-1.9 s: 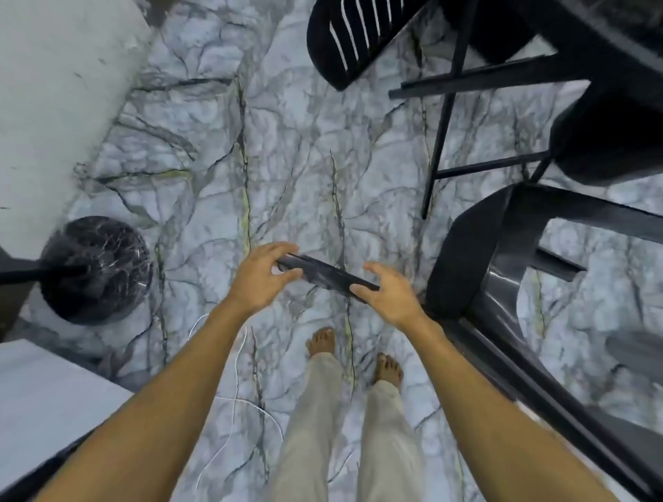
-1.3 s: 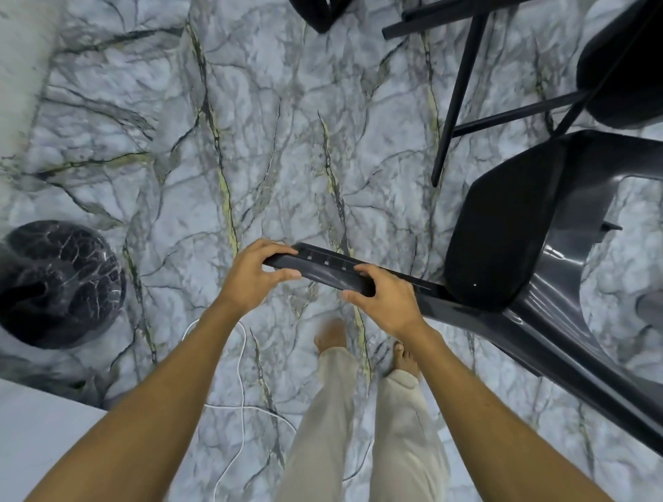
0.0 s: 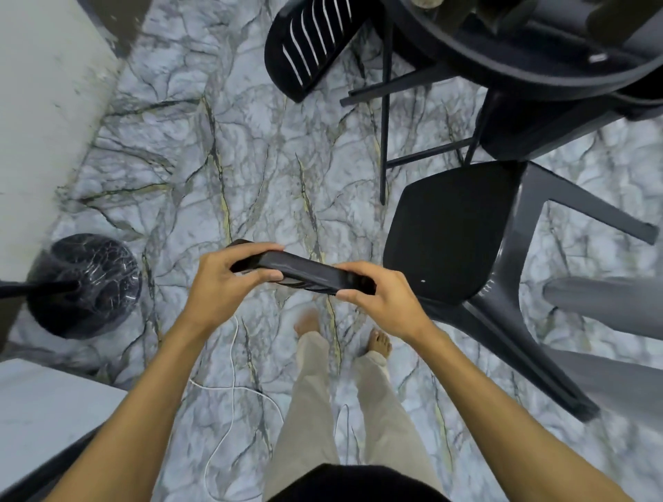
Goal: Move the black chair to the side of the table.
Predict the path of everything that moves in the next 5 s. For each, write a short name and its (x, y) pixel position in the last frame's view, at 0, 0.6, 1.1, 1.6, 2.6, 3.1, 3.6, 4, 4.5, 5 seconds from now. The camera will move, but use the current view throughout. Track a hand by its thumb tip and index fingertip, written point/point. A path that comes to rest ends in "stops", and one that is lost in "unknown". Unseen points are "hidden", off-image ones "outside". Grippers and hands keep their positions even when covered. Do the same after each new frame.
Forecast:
black plastic chair: (445, 274) (581, 328) (613, 389) outside outside outside outside outside outside outside
left hand: (281, 274)/(284, 246) (430, 327)/(429, 295) (414, 379)/(411, 342) outside/(464, 443) outside outside outside outside outside outside
right hand: (337, 292)/(336, 268) (435, 336)/(421, 297) (501, 381)/(494, 340) outside/(502, 475) outside outside outside outside outside outside

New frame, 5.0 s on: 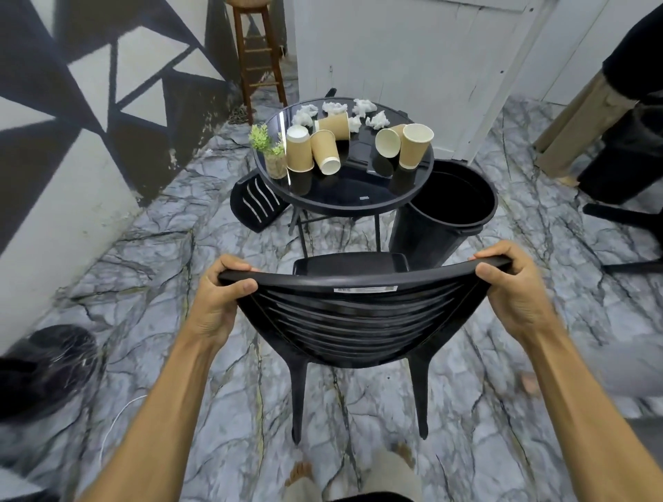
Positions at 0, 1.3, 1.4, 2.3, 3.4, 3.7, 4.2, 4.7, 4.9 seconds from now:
black plastic chair: (354, 311) (364, 283) (364, 282) (363, 286) (370, 308) (368, 303) (382, 284) stops
left hand: (259, 290)/(245, 272) (385, 222)/(358, 220) (380, 224)/(357, 219) (393, 237)/(370, 235) (420, 324)/(405, 312) (414, 329)/(401, 313) (417, 363)/(395, 334) (324, 424)/(294, 394) (272, 425)/(246, 403)
right hand: (480, 267)/(483, 257) (518, 182)/(517, 176) (522, 177)/(515, 175) (509, 205)/(516, 194) (557, 273)/(540, 262) (549, 275)/(532, 264) (507, 310)/(482, 296) (379, 358)/(359, 335) (322, 360)/(306, 339)

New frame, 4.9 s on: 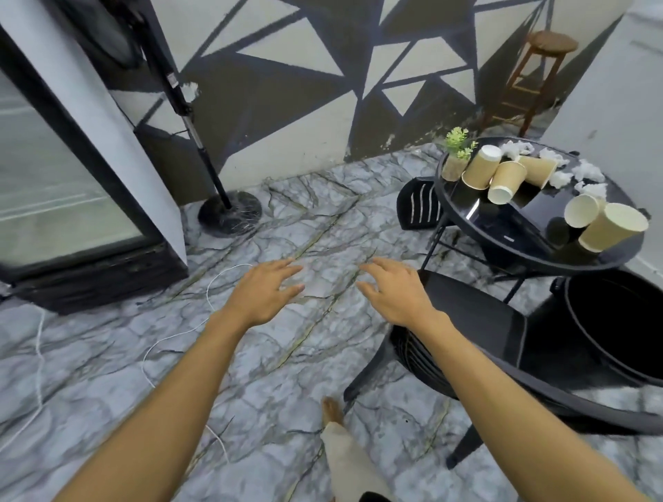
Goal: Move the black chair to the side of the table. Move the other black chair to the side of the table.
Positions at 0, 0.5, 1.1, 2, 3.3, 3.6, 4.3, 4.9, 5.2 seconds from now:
left hand: (303, 282)/(301, 264) (276, 250)/(272, 242) (269, 214)/(267, 212) (295, 128)/(295, 131) (377, 77)/(380, 84) (406, 75)/(409, 82) (460, 81)/(462, 90) (486, 101)/(489, 112) (488, 118)/(490, 130)
right hand: (360, 280)/(362, 265) (328, 243)/(331, 238) (318, 210)/(324, 213) (327, 136)/(332, 143) (392, 90)/(395, 100) (414, 87)/(415, 97) (448, 96)/(446, 106) (460, 110)/(457, 119) (457, 120)/(453, 128)

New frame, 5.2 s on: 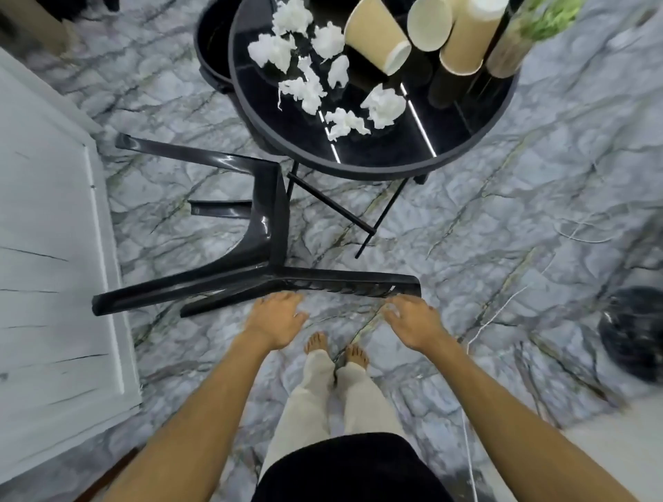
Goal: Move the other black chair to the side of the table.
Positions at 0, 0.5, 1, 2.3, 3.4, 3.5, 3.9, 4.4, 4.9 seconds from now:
black plastic chair: (267, 248) (267, 248) (266, 247) (261, 257) (201, 250) (205, 250) (227, 262) (198, 272) (136, 289)
left hand: (306, 309)/(301, 294) (334, 276)/(329, 262) (348, 278)/(343, 269) (375, 304)/(373, 292) (242, 315)/(260, 292) (249, 319)/(265, 291) (249, 321)/(264, 293) (45, 329)/(73, 306) outside
right hand: (385, 308)/(385, 304) (382, 280)/(386, 272) (384, 283)/(390, 273) (384, 308)/(388, 286) (295, 331)/(294, 311) (286, 327)/(289, 306) (277, 332)/(288, 299) (244, 351)/(230, 326) (45, 398)/(69, 359)

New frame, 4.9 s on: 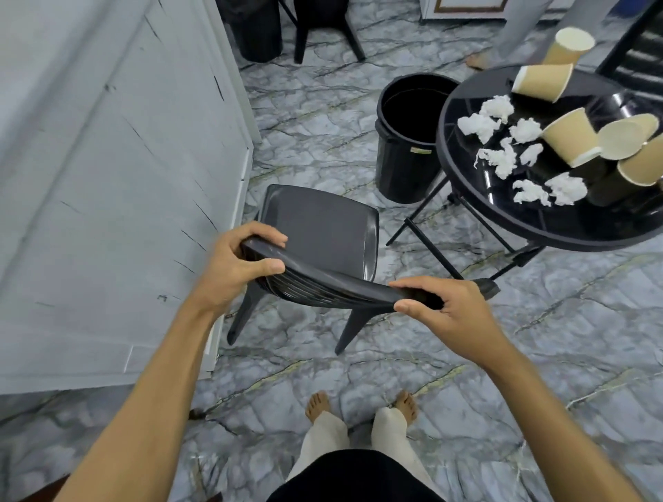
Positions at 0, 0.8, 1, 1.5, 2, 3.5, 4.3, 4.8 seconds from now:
black plastic chair: (319, 264) (292, 258) (290, 260) (296, 250) (327, 245) (404, 255) (399, 256) (380, 272)
left hand: (290, 266)/(286, 241) (170, 253)/(170, 241) (162, 253)/(164, 244) (160, 226)/(161, 224) (222, 190)/(223, 183) (358, 121)/(361, 120) (344, 126)/(349, 125) (301, 163)/(314, 160)
right hand: (395, 301)/(389, 284) (368, 244)/(362, 233) (362, 241)/(360, 230) (364, 210)/(366, 199) (432, 203)/(428, 196) (489, 258)/(502, 262) (462, 259)/(478, 259) (411, 313)/(427, 300)

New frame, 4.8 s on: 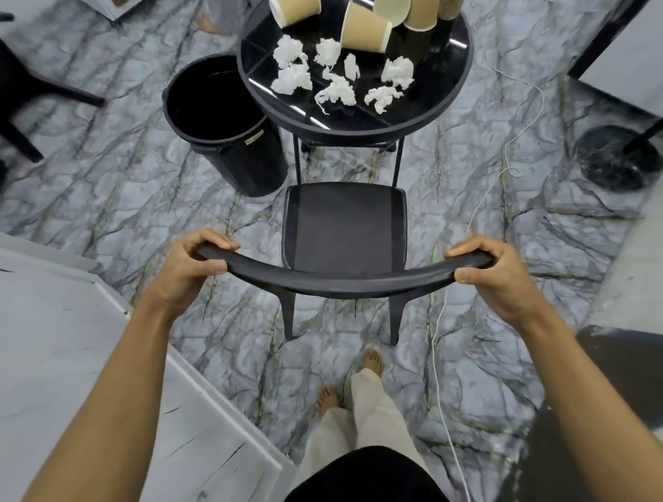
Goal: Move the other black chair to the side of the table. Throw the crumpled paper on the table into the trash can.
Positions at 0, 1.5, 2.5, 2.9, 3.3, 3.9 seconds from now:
left hand: (227, 264)/(227, 247) (197, 267)/(203, 245) (125, 230)/(130, 217) (125, 182)/(136, 171) (183, 120)/(195, 111) (270, 57)/(285, 44)
right hand: (451, 277)/(454, 256) (281, 261)/(278, 239) (180, 209)/(191, 201) (178, 172)/(192, 167) (227, 124)/(242, 123) (295, 73)/(307, 74)

